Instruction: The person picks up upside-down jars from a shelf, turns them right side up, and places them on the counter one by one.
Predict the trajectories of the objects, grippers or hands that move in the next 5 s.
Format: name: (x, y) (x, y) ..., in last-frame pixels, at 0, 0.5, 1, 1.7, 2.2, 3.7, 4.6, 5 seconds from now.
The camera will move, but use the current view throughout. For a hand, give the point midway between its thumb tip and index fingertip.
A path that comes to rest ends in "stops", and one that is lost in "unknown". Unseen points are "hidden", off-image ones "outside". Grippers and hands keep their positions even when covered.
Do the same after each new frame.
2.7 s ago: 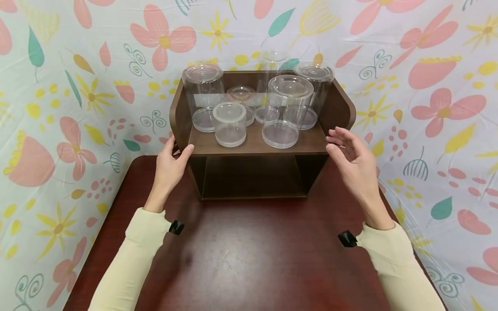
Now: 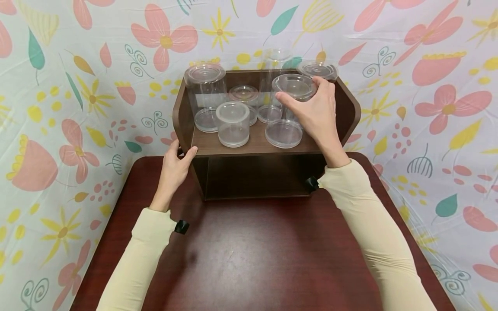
tall wide clear plastic jar: (289, 111) (290, 115) (305, 120) (334, 136) (341, 153) (309, 186) (297, 190) (292, 192)
left hand: (201, 144) (201, 145) (201, 144) (200, 144) (200, 144) (197, 146) (225, 180) (246, 193)
right hand: (305, 86) (307, 89) (332, 93) (376, 113) (389, 135) (350, 172) (337, 178) (332, 180)

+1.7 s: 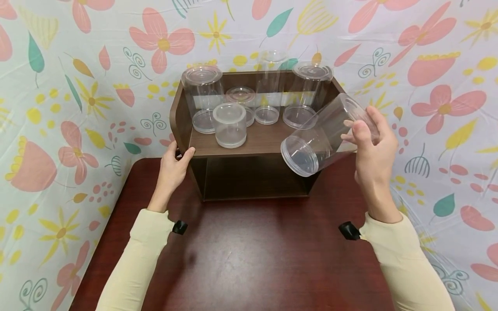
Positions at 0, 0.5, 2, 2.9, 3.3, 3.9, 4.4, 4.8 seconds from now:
tall wide clear plastic jar: (328, 136) (335, 153) (305, 186) (293, 190) (288, 192) (282, 194) (276, 196) (272, 195)
left hand: (198, 145) (198, 145) (195, 146) (222, 180) (244, 193) (259, 207) (264, 208) (263, 206)
right hand: (369, 113) (383, 134) (345, 171) (333, 177) (328, 180) (321, 182) (314, 185) (310, 185)

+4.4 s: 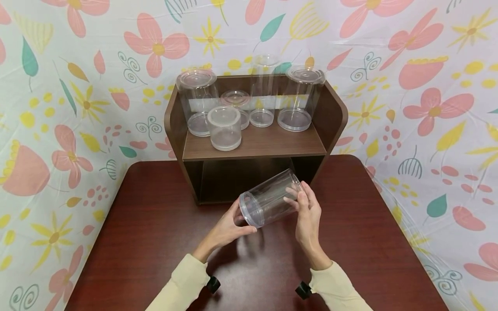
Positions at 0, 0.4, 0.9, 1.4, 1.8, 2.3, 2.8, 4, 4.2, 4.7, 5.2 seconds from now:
tall wide clear plastic jar: (272, 198) (267, 197) (263, 197) (258, 199) (248, 201) (245, 197) (249, 192) (253, 203) (256, 205) stops
left hand: (259, 210) (259, 208) (250, 203) (243, 200) (239, 195) (239, 187) (246, 180) (260, 188) (262, 190) (264, 195) (265, 196)
right hand: (309, 187) (305, 187) (309, 181) (335, 162) (339, 147) (332, 145) stops

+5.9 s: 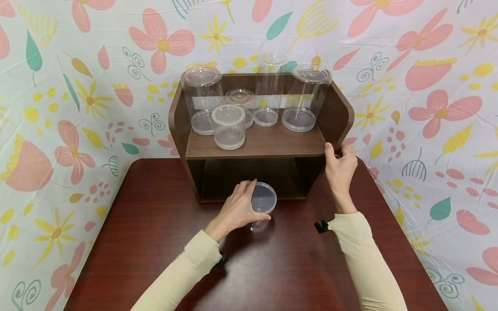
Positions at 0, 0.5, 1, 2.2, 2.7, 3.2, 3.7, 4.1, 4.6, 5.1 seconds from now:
short frosted plastic jar: (229, 127) (229, 127) (229, 127) (229, 127) (230, 127) (236, 128) (236, 129) (235, 132) (230, 141) (231, 156)
left hand: (271, 197) (272, 197) (263, 180) (233, 115) (238, 113) (245, 114) (245, 112) (240, 113) (229, 124) (224, 140)

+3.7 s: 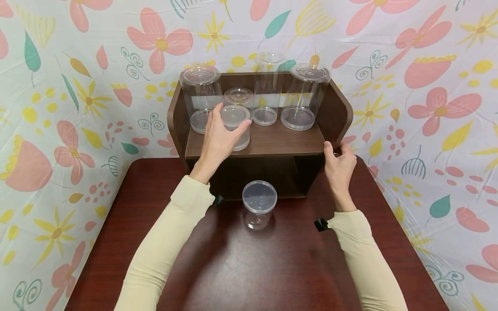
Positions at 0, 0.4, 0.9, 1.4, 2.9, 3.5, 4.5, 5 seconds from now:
short frosted plastic jar: (235, 128) (234, 131) (229, 140) (230, 155) (260, 185) (268, 188) (278, 192) (288, 189)
left hand: (244, 111) (238, 112) (227, 123) (223, 139) (256, 172) (264, 175) (270, 179) (260, 174)
right hand: (336, 144) (336, 144) (336, 144) (335, 144) (320, 179) (293, 197) (291, 197) (304, 193)

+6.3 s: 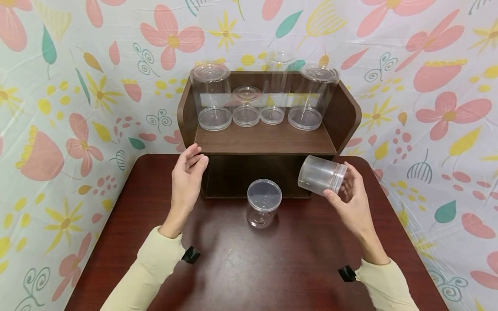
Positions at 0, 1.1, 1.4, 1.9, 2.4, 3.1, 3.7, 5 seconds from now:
short frosted plastic jar: (321, 176) (322, 179) (318, 182) (312, 188) (307, 194) (296, 203) (291, 208) (287, 210)
left hand: (209, 151) (198, 138) (201, 139) stops
right hand: (343, 177) (339, 174) (332, 178) (323, 183) (316, 190) (304, 199) (298, 204) (296, 204)

